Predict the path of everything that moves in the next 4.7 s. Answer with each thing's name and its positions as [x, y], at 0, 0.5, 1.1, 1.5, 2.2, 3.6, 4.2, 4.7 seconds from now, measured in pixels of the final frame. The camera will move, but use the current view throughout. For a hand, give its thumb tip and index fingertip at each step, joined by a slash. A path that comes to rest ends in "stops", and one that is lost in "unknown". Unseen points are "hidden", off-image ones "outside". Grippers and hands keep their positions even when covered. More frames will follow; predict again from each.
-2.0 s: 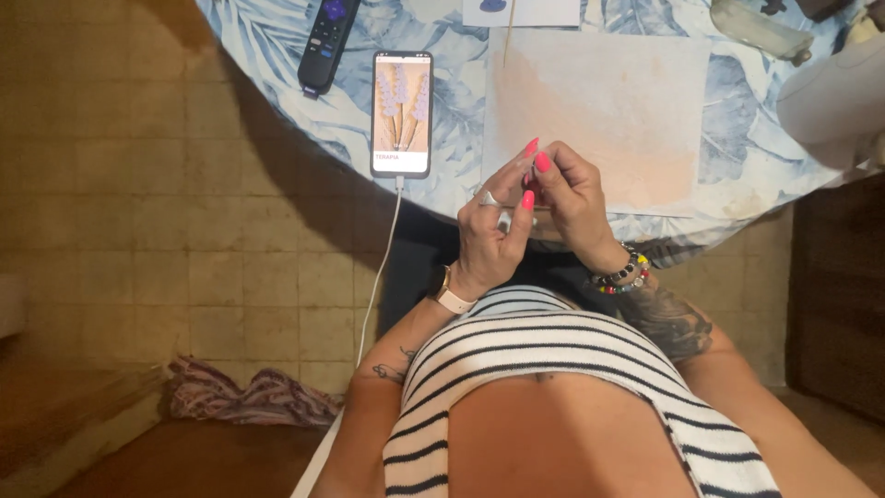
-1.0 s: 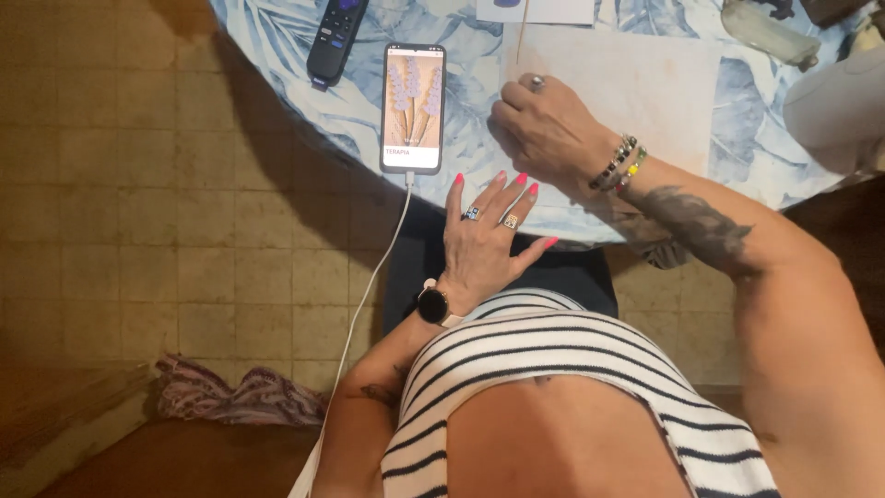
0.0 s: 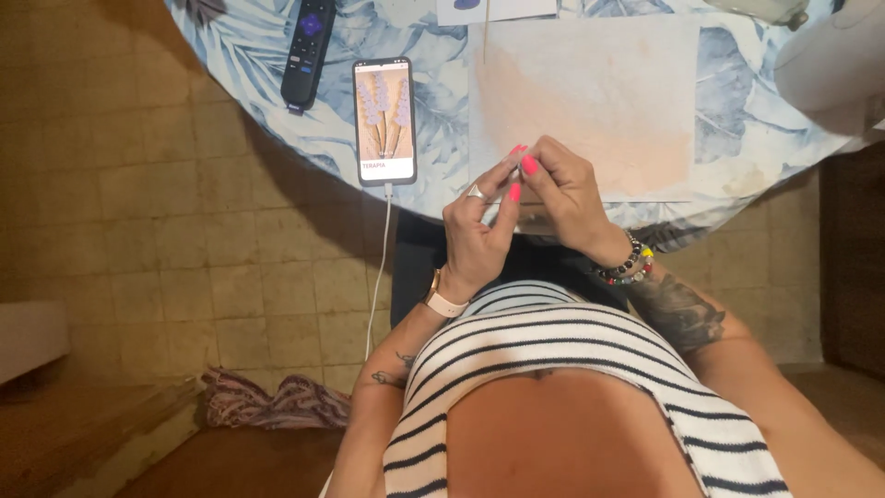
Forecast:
small purple petal piece: [519, 169] [515, 169] [515, 172] [519, 176] [533, 167] outside outside outside
left hand: [516, 188]/[518, 154] [515, 187]/[515, 154] [516, 187]/[515, 156] [516, 185]/[520, 159] [528, 184]/[531, 158] outside outside outside
right hand: [523, 158]/[523, 181] [526, 165]/[520, 198] [529, 169]/[524, 205] [531, 175]/[523, 211] [541, 171]/[542, 165] outside outside outside

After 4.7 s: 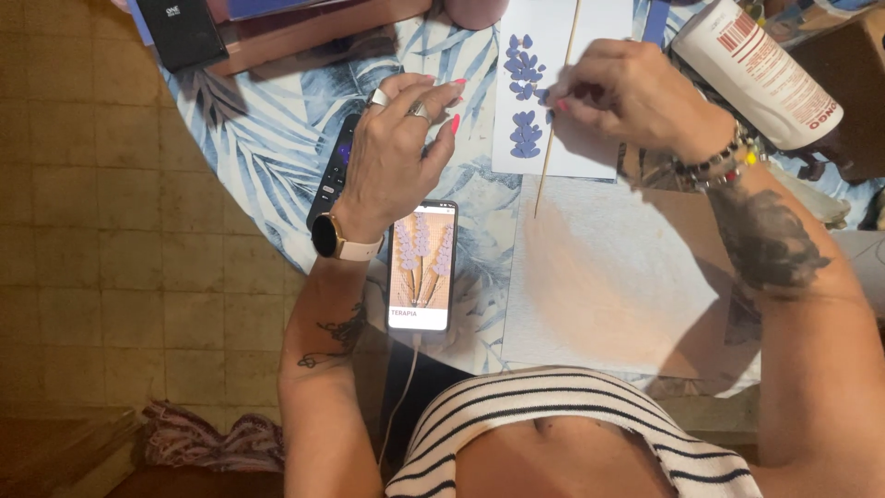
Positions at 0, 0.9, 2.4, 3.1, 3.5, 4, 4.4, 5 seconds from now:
small purple petal piece: [548, 100] [541, 123] [547, 115] [543, 114] [555, 118] [647, 381] [643, 404] [636, 378]
left hand: [447, 122]/[457, 87] [455, 129]/[465, 96] [454, 130]/[464, 95] [454, 131]/[464, 97] [451, 116]/[467, 83] [655, 411]/[613, 403] [638, 395]/[629, 416] [618, 382]/[618, 381]
right hand: [565, 105]/[563, 98] [551, 122]/[540, 123] [558, 121]/[554, 104] [554, 123]/[557, 110] [565, 128]/[569, 111] [632, 363]/[659, 356] [646, 397]/[648, 400] [667, 386]/[627, 352]

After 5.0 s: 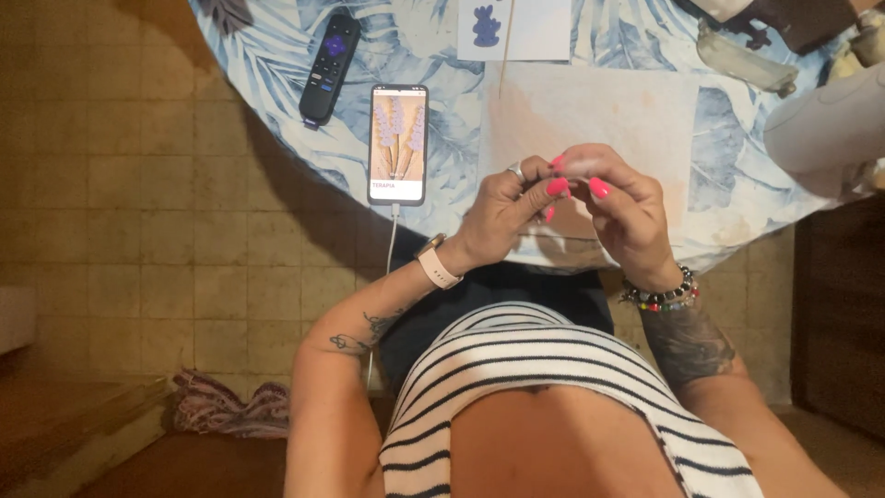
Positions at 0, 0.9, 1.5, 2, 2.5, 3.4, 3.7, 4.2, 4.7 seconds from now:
small purple petal piece: [574, 185] [554, 182] [549, 186] [557, 188] hidden hidden hidden hidden [599, 198]
left hand: [555, 184]/[561, 196] [546, 195]/[554, 168] [545, 193]/[554, 175] [549, 205]/[557, 176] [552, 265]/[553, 205] [545, 280]/[553, 208] [537, 283]/[554, 206] [542, 283]/[558, 204] [584, 243]/[593, 189]
right hand: [599, 183]/[567, 168] [558, 170]/[560, 197] [558, 181]/[553, 208] [564, 172]/[571, 208] [611, 198]/[620, 198] [536, 111]/[542, 115] [630, 207]/[636, 203] [644, 218]/[650, 217] [604, 192]/[601, 220]

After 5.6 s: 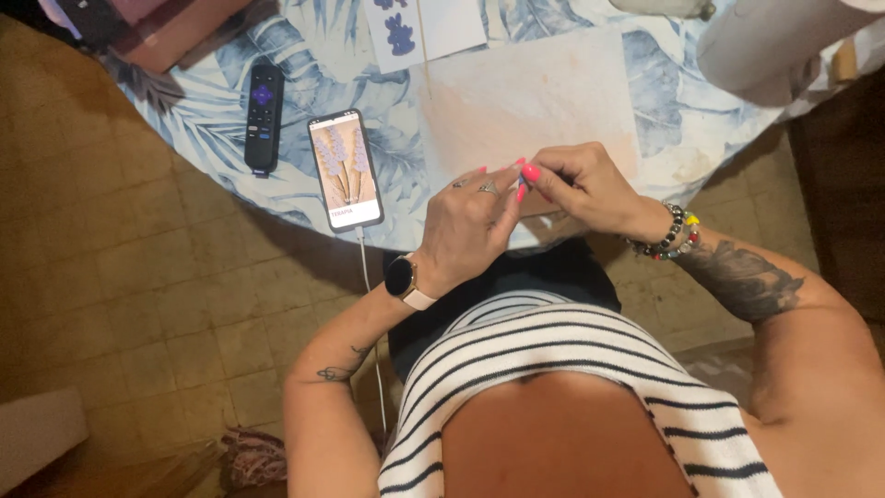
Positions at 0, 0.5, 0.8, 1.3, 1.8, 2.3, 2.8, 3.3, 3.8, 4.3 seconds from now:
small purple petal piece: [521, 178] [444, 108] [413, 24] [426, 11] [420, 29] [417, 47] [415, 48] [416, 48] [433, 23] outside
left hand: [523, 196]/[521, 169] [447, 121]/[443, 119] [390, 42]/[389, 32] outside [317, 6]/outside [312, 10]/outside [312, 11]/outside [313, 11]/outside [312, 11]/outside [321, 10]/outside
right hand: [524, 168]/[543, 198] [453, 104]/[452, 98] [419, 26]/[420, 26] [438, 5]/outside [432, 28]/[420, 19] [423, 51]/[423, 34] [419, 51]/[425, 37] [421, 54]/[425, 39] [447, 22]/[437, 5] outside

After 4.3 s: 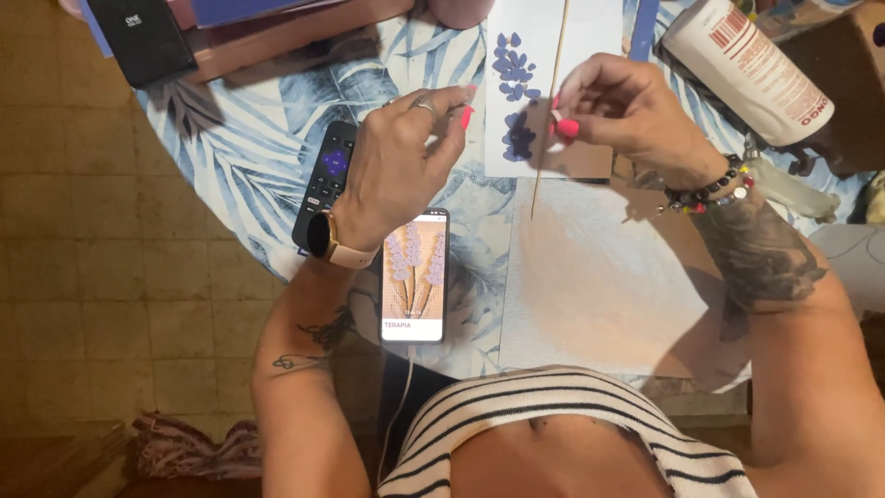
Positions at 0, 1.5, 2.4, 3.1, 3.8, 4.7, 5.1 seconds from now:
small purple petal piece: [556, 116] [499, 147] [532, 109] [531, 112] [530, 112] hidden hidden
left hand: [460, 118]/[466, 95] [488, 160]/[495, 156] [466, 127]/[469, 110] [465, 131]/[471, 109] [465, 130]/[471, 109] [460, 122]/[466, 101] [452, 108]/[455, 84]
right hand: [564, 124]/[561, 110] [508, 154]/[522, 129] [545, 125]/[542, 106] [544, 128]/[541, 110] [542, 127]/[538, 113] [574, 122]/[574, 103] [541, 212]/[537, 190]

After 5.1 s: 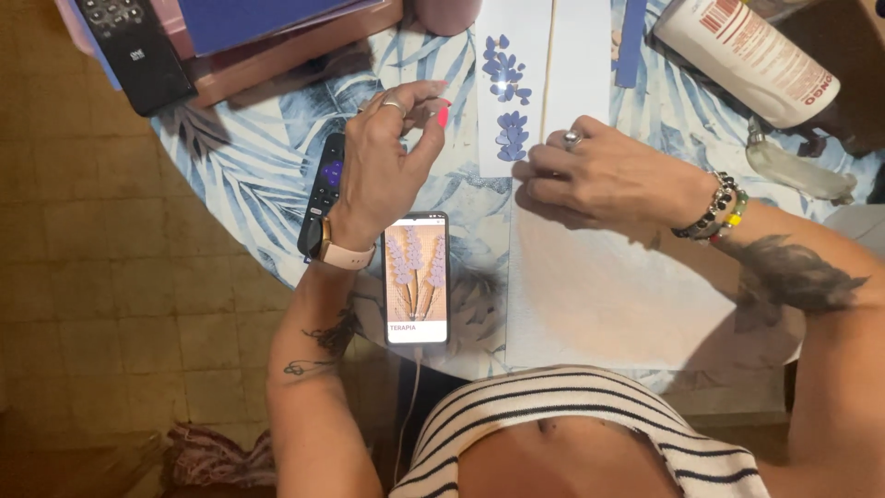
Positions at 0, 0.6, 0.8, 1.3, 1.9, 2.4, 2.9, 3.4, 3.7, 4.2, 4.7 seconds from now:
thin wooden skewer: [548, 69] [569, 79] [563, 101] [766, 167] [724, 62] [714, 53] [696, 58] [698, 60] [698, 59] [689, 79] [685, 79]
left hand: [438, 113]/[439, 89] [424, 109]/[429, 86] [416, 107]/[419, 90] [415, 104]/[417, 88] [421, 111]/[428, 99] [418, 110]/[425, 92] [410, 108]/[417, 91] stops
right hand: [536, 209]/[531, 187] [588, 173]/[563, 176] [614, 153]/[623, 152] [486, 296]/[476, 299] [806, 60]/[778, 46] [599, 74]/[585, 96] [577, 78]/[568, 89] [579, 78]/[569, 88] [579, 79]/[569, 90] [567, 96]/[553, 101] [567, 95]/[553, 103]

